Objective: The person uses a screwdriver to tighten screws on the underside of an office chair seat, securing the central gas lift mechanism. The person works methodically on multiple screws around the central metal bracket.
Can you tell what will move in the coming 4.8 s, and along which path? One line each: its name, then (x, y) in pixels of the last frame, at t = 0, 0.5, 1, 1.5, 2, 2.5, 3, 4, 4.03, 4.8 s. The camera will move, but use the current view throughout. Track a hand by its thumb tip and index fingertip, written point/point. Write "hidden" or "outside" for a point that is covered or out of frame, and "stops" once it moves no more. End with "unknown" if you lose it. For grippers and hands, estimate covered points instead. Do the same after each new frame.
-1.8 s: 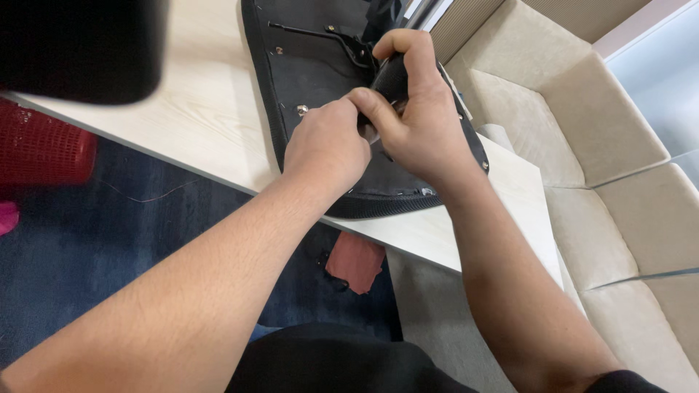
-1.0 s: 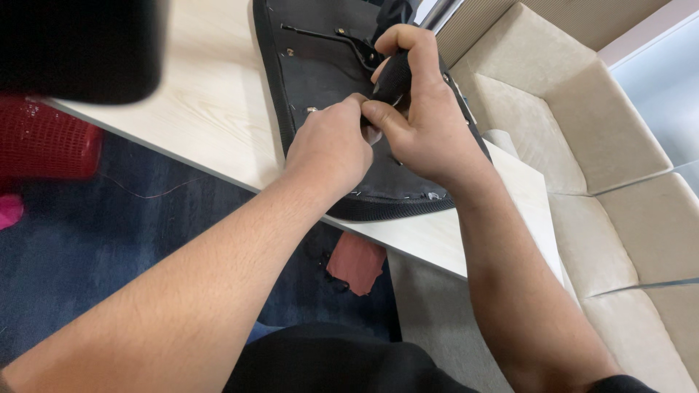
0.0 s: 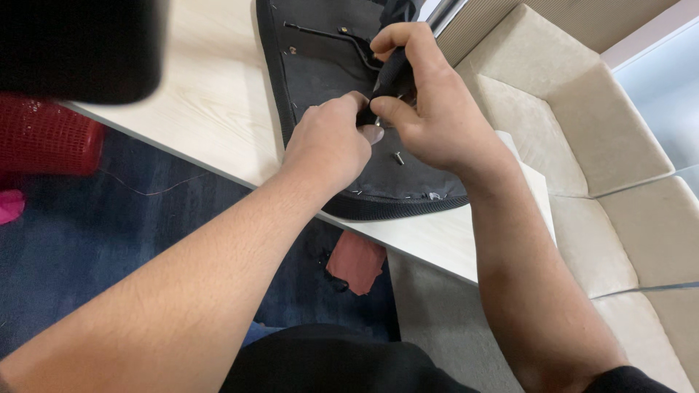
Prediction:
black-handled screwdriver: (384, 87) (383, 87) (380, 94) (376, 91) (377, 94) (371, 114) (357, 114) (355, 120) (355, 119) (391, 165)
black office chair: (365, 72) (365, 72) (365, 72) (365, 72) (365, 72) (365, 72) (365, 72) (365, 72) (365, 72) (349, 73)
left hand: (378, 129)/(369, 110) (378, 133)/(365, 112) (372, 136)/(360, 119) (370, 134)/(357, 109) (367, 135)/(360, 111) (354, 148)/(361, 135) (315, 176)/(320, 175) (316, 174)/(319, 168) (316, 175)/(319, 169) (268, 101)/(269, 85)
right hand: (376, 105)/(380, 46) (361, 100)/(389, 44) (365, 100)/(385, 45) (368, 95)/(372, 47) (361, 92)/(386, 52) (367, 107)/(378, 87) (372, 115)/(373, 91) (364, 118)/(385, 99) (362, 115)/(385, 99) (424, 175)/(421, 175)

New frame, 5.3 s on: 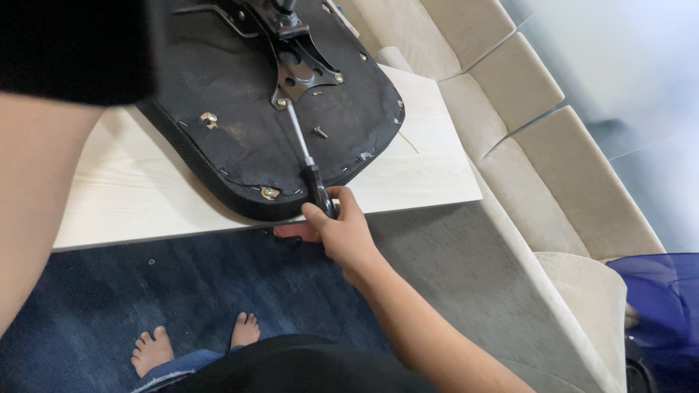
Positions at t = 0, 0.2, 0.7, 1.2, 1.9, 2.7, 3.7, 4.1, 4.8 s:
black-handled screwdriver: (313, 177) (332, 173) (352, 167) (341, 163) (327, 165) (278, 132) (270, 123) (262, 120) (279, 101)
black office chair: (262, 63) (257, 69) (254, 83) stops
left hand: (157, 330)/(152, 325) (158, 265)/(152, 255) (150, 86)/(135, 43) (247, 168)/(245, 150) (237, 169)/(240, 167) (239, 176)/(236, 175) (239, 173)/(240, 168) (252, 168)/(238, 162) (298, 126)/(279, 112)
right hand: (304, 207)/(317, 198) (318, 202)/(332, 197) (361, 191)/(364, 181) (364, 181)/(368, 153) (353, 185)/(352, 151) (280, 122)/(293, 98) (266, 102)/(286, 74) (267, 105)/(265, 68) (301, 107)/(288, 85)

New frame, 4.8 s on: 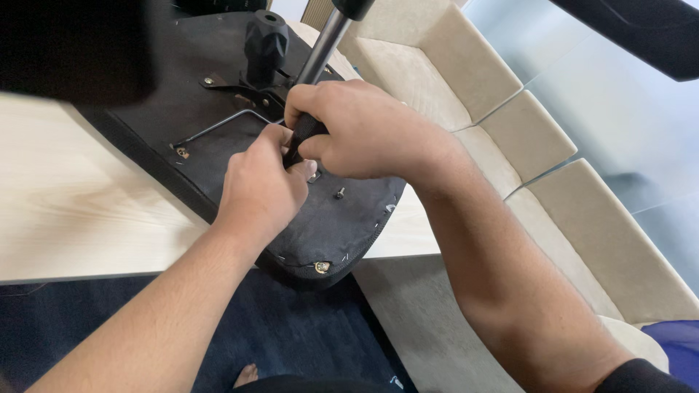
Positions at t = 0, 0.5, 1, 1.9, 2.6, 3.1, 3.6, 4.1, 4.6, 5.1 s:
black-handled screwdriver: (297, 144) (302, 147) (292, 145) (297, 129) (296, 135) (298, 143) (296, 141) (287, 148) (290, 143) (295, 134)
left hand: (312, 164)/(297, 153) (316, 168)/(305, 157) (312, 164)/(287, 149) (286, 160)/(268, 137) (304, 163)/(289, 137) (305, 172)/(293, 151) (306, 165)/(294, 150) (301, 161)/(285, 159) (301, 162)/(288, 153) (302, 169)/(282, 147)
right hand: (315, 148)/(304, 130) (305, 161)/(308, 140) (279, 138)/(292, 124) (286, 148)/(290, 92) (292, 130)/(297, 96) (302, 151)/(296, 124) (301, 149)/(289, 126) (279, 137)/(283, 121) (279, 131)/(297, 117) (272, 130)/(292, 109)

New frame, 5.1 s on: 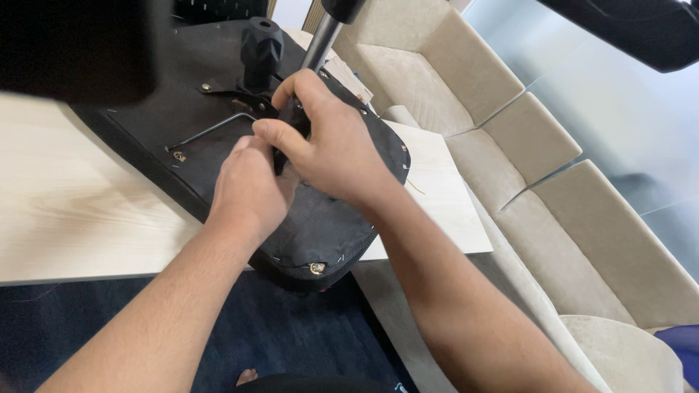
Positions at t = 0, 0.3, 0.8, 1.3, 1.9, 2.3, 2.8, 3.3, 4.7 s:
black-handled screwdriver: (286, 133) (281, 129) (296, 130) (297, 133) (296, 133) (300, 128) (304, 139) (290, 147) (291, 141)
left hand: (295, 167)/(276, 147) (283, 171)/(279, 155) (288, 165)/(285, 138) (299, 168)/(288, 146) (295, 166)/(284, 137) (305, 159)/(284, 142) (308, 162)/(291, 140) (300, 169)/(291, 145) (290, 172)/(283, 164)
right hand: (260, 129)/(280, 108) (273, 139)/(261, 95) (282, 136)/(288, 83) (279, 126)/(279, 104) (295, 141)/(283, 103) (285, 120)/(306, 101) (293, 141)/(295, 128) (288, 152)/(283, 133) (280, 148)/(293, 116)

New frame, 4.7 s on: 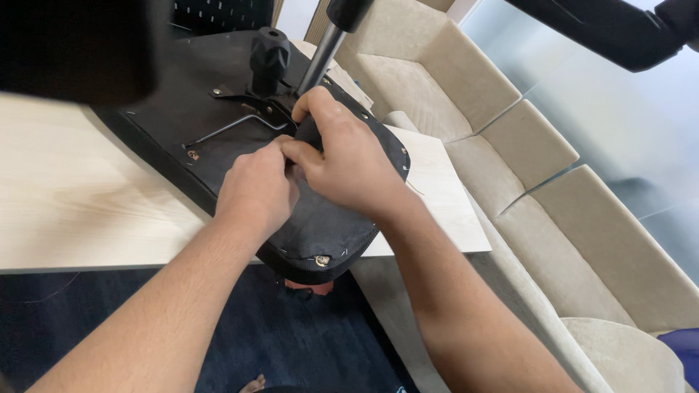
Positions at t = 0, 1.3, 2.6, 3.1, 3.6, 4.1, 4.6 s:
black-handled screwdriver: (299, 142) (301, 142) (303, 157) (304, 159) (301, 156) (295, 153) (303, 158)
left hand: (298, 172)/(291, 165) (307, 172)/(290, 165) (310, 178)/(298, 172) (318, 180)/(300, 169) (310, 178)/(299, 162) (309, 177)/(299, 153) (310, 178)/(307, 161)
right hand: (290, 148)/(303, 118) (283, 139)/(313, 133) (300, 152)/(318, 141) (295, 146)/(320, 149) (301, 157)/(308, 148) (306, 160)/(292, 139) (298, 151)/(313, 144)

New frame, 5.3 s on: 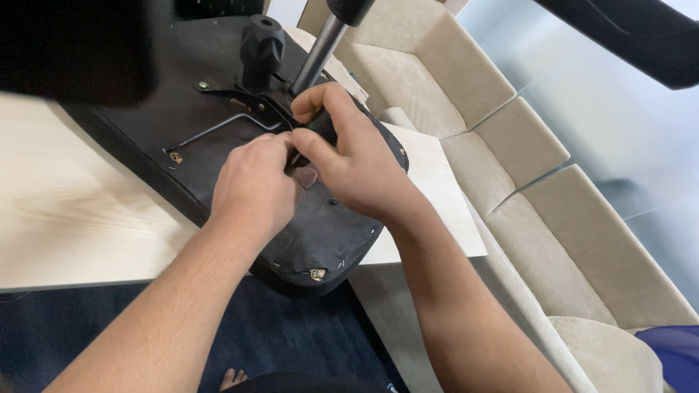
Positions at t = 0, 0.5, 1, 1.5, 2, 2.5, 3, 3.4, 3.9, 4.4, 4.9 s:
black-handled screwdriver: (307, 140) (309, 143) (307, 145) (312, 156) (308, 148) (307, 150) (305, 143) (302, 141) (302, 132) (308, 145) (307, 144)
left hand: (308, 171)/(296, 156) (301, 167)/(301, 153) (301, 167)/(299, 146) (310, 181)/(296, 157) (299, 170)/(290, 150) (303, 175)/(288, 156) (305, 178)/(286, 154) (302, 174)/(292, 150) (297, 166)/(293, 158) (297, 181)/(291, 156) (303, 176)/(291, 167)
right hand: (293, 135)/(298, 115) (307, 150)/(313, 102) (312, 155)/(306, 95) (325, 169)/(311, 142) (318, 158)/(303, 121) (302, 156)/(301, 128) (295, 146)/(301, 112) (297, 153)/(297, 104) (295, 143)/(300, 85) (302, 150)/(309, 101) (308, 144)/(312, 100)

